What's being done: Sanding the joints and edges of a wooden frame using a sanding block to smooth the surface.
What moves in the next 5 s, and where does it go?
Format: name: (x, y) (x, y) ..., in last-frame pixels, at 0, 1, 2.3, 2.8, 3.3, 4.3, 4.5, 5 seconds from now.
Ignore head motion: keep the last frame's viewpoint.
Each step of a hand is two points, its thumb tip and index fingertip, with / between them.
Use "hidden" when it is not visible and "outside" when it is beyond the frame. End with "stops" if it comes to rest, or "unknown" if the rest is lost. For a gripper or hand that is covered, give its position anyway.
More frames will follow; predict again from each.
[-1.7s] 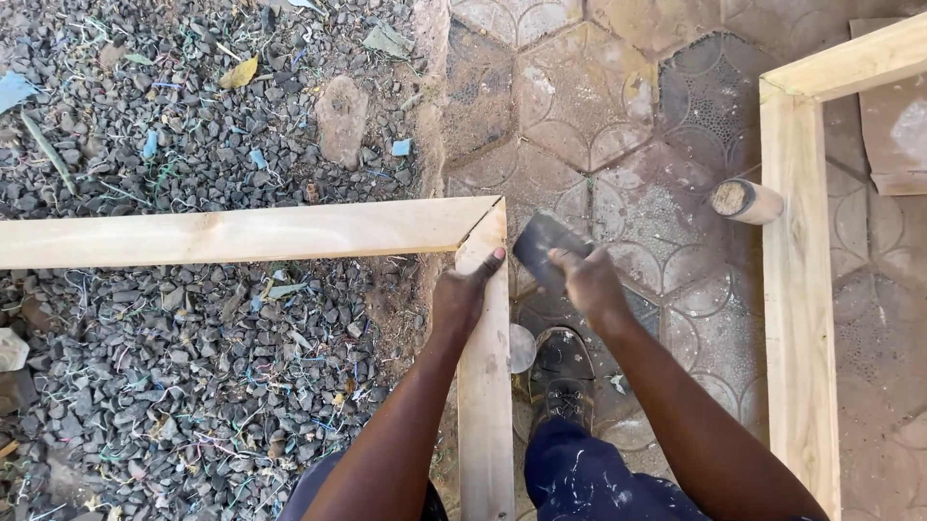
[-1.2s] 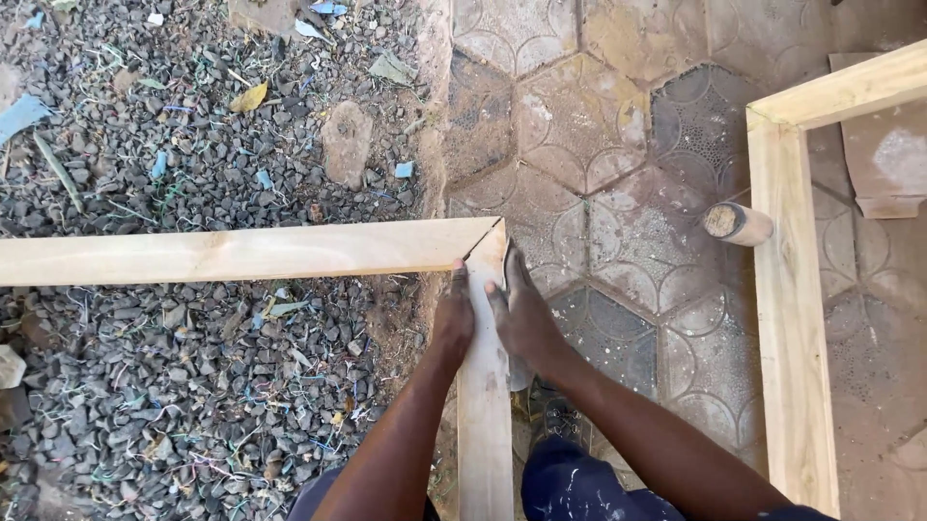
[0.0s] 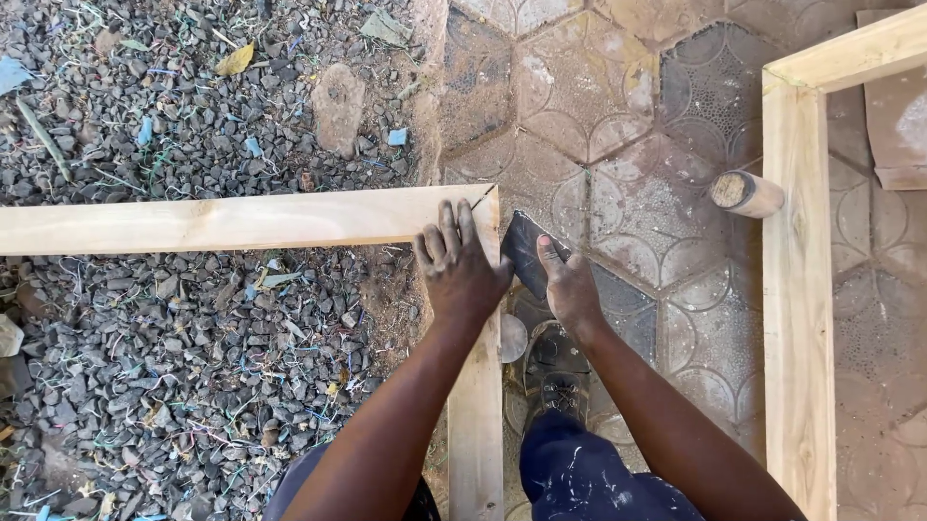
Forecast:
dark flat sanding block: (530, 252) (544, 264) (516, 283) (518, 268) (520, 266) (511, 266) (519, 286) (528, 282)
left hand: (504, 263)/(462, 203) (489, 228)/(471, 182) (495, 258)/(470, 187) (485, 248)/(466, 271) (495, 255)/(474, 280) (484, 246)/(468, 285) (488, 240)/(466, 285) (482, 243)/(457, 271)
right hand: (547, 252)/(537, 271) (544, 243)/(554, 255) (506, 262)/(524, 281) (503, 266)/(519, 291) (520, 253)/(526, 271) (511, 241)/(506, 273) (510, 257)/(512, 265) (545, 250)/(535, 265)

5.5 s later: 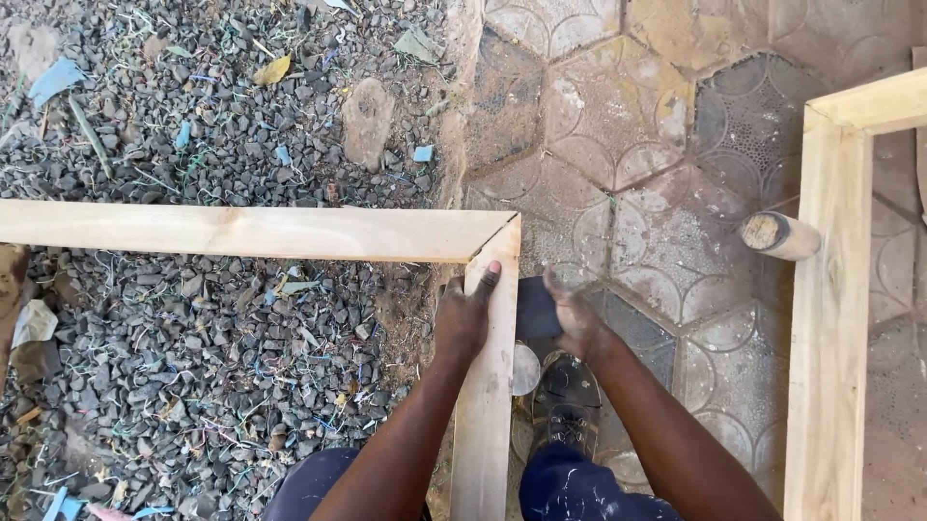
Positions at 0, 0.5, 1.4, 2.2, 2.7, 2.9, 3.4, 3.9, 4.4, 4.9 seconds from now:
dark flat sanding block: (539, 307) (546, 299) (535, 311) (540, 278) (542, 309) (543, 266) (540, 311) (564, 279) stops
left hand: (499, 261)/(474, 284) (499, 261)/(475, 281) (497, 258)/(463, 276) (497, 253)/(443, 272) (495, 251)/(446, 273) (494, 250)/(444, 274) (498, 258)/(444, 276) (501, 273)/(505, 286) (507, 269)/(494, 269) (526, 302)/(461, 263)
right hand: (564, 265)/(538, 289) (566, 253)/(544, 276) (557, 280)/(543, 299) (557, 255)/(544, 285) (550, 262)/(560, 294) (577, 234)/(556, 257) (544, 249)/(555, 271) (594, 264)/(586, 287) (587, 264)/(578, 275) (587, 267)/(581, 276)

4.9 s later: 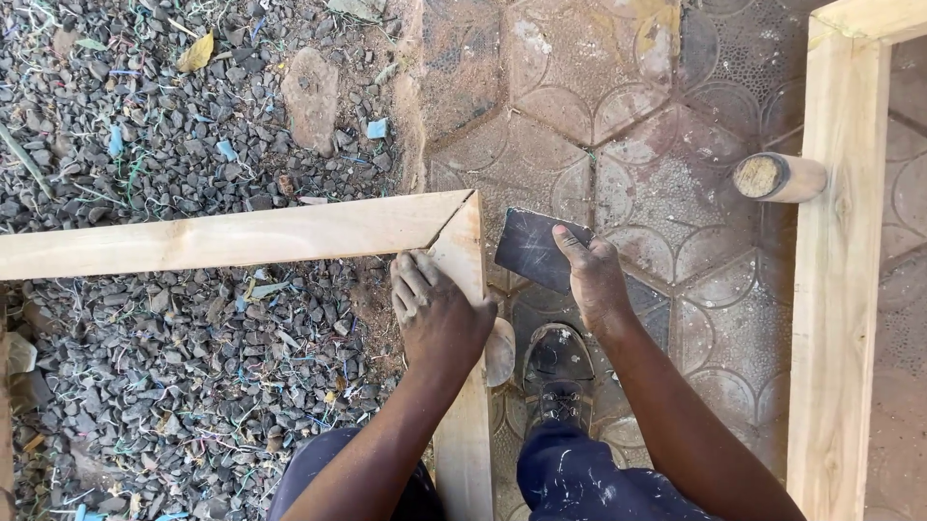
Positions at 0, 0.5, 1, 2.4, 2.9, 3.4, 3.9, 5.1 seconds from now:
dark flat sanding block: (539, 249) (539, 260) (545, 261) (507, 289) (513, 301) (523, 289) (513, 199) (491, 198)
left hand: (493, 294)/(420, 258) (486, 233)/(456, 194) (481, 203)/(487, 198) (483, 238)/(456, 204) (495, 226)/(472, 193) (497, 229)/(477, 199) (498, 230)/(458, 169) (498, 221)/(434, 185)
right hand: (566, 239)/(562, 247) (561, 246)/(558, 259) (565, 245)/(566, 263) (491, 298)/(501, 326) (505, 306)/(509, 331) (514, 296)/(519, 298) (525, 229)/(517, 196) (513, 209)/(488, 191)

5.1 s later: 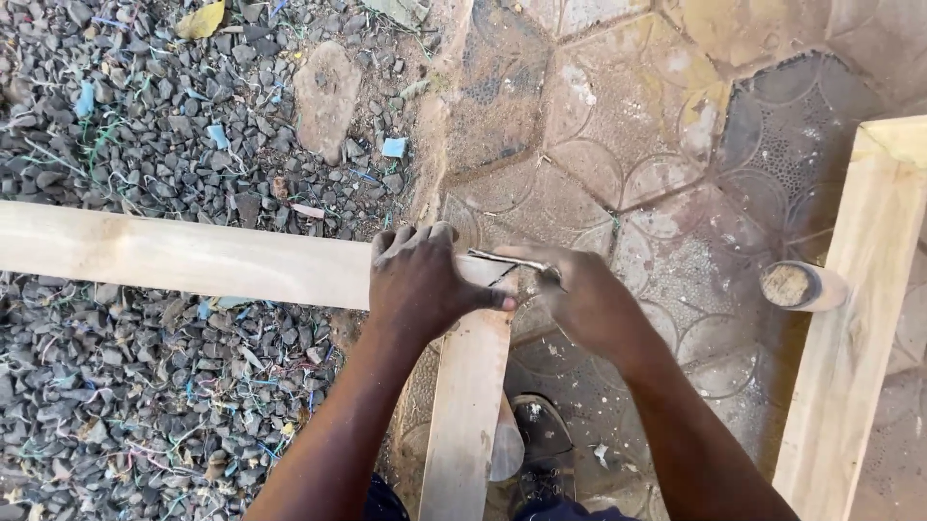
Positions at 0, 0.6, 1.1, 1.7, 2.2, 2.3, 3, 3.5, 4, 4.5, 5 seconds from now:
dark flat sanding block: (517, 265) (539, 323) (540, 318) (526, 380) (517, 372) (514, 373) (519, 376) (512, 388) (522, 367) (529, 345) (543, 302)
left hand: (526, 300)/(455, 237) (521, 303)/(465, 255) (531, 303)/(469, 250) (506, 314)/(481, 255) (495, 316)/(468, 277) (491, 316)/(469, 276) (487, 310)/(478, 255) (493, 309)/(478, 253) (498, 313)/(480, 251) (504, 268)/(479, 249) (475, 240)/(458, 253)
right hand: (541, 284)/(514, 254) (522, 334)/(522, 305) (523, 324)/(517, 302) (522, 379)/(535, 387) (510, 388)/(514, 384) (504, 384)/(511, 390) (499, 403)/(524, 390) (516, 425)/(515, 421) (490, 376)/(496, 365) (508, 348)/(526, 338) (521, 270)/(513, 267)

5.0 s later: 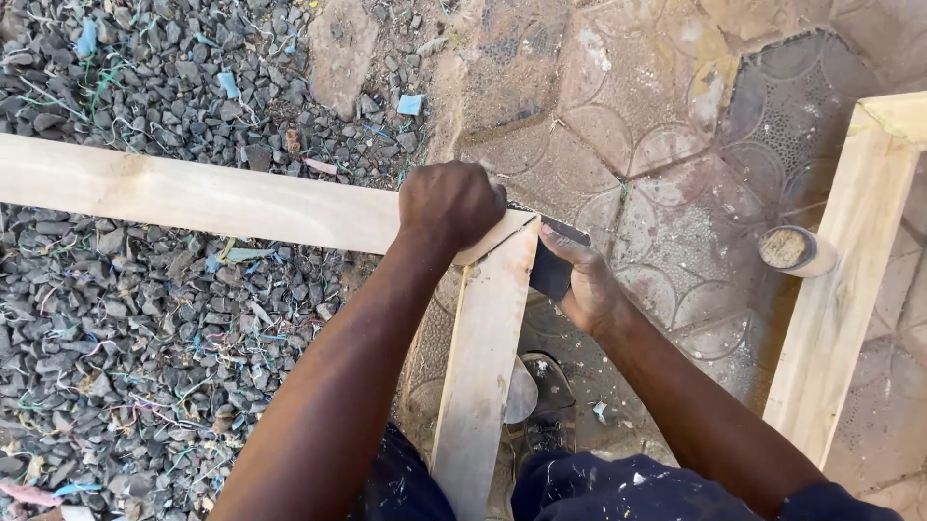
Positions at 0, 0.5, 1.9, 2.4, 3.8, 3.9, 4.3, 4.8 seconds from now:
dark flat sanding block: (555, 259) (547, 266) (543, 223) (541, 317) (540, 307) (534, 307) (553, 261) (568, 309)
left hand: (492, 196)/(473, 210) (490, 199)/(476, 215) (474, 178)/(476, 196) (485, 186)/(478, 197) (526, 182)/(483, 218) (528, 182)/(476, 223) (511, 186)/(477, 225) (527, 182)/(485, 212)
right hand: (535, 228)/(526, 225) (517, 246)/(519, 230) (576, 253)/(543, 212) (536, 315)/(521, 329) (522, 303)/(527, 304) (525, 307)/(541, 298) (563, 268)/(557, 272) (581, 289)/(571, 295)

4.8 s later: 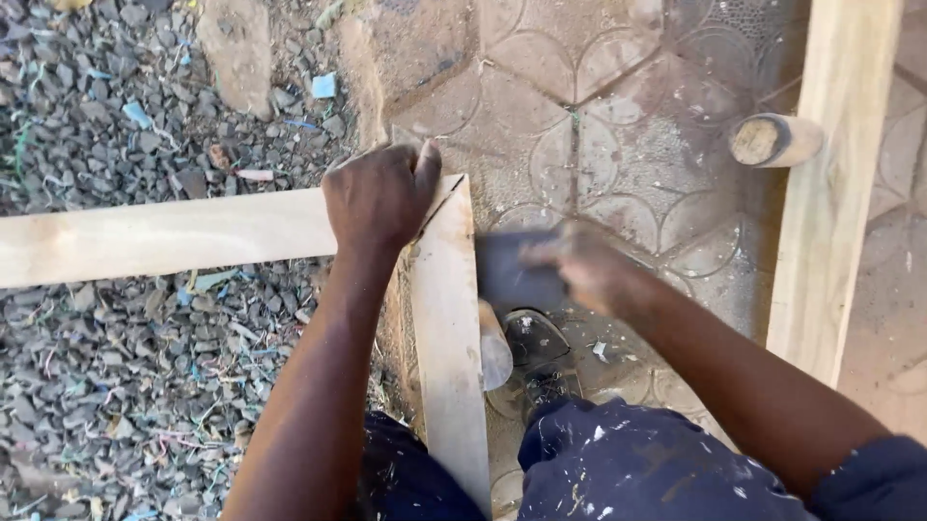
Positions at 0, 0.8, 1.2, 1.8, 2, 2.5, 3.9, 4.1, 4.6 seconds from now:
dark flat sanding block: (519, 268) (483, 198) (494, 242) (466, 191) (466, 228) (483, 292) (433, 181) (434, 174) (474, 200)
left hand: (440, 145)/(411, 187) (390, 235)/(421, 239) (370, 241)/(437, 229) (366, 233)/(418, 236) (351, 236)/(405, 234) (359, 235)/(423, 243) (456, 211)/(447, 238) (452, 216)/(443, 235) (419, 212)/(375, 226)
right hand: (525, 244)/(521, 251) (466, 241)/(501, 177) (472, 274)/(517, 179) (432, 237)/(485, 181) (439, 257)/(487, 216) (469, 338)/(488, 255) (400, 201)/(392, 191) (403, 126)/(380, 162) (498, 128)/(430, 148)

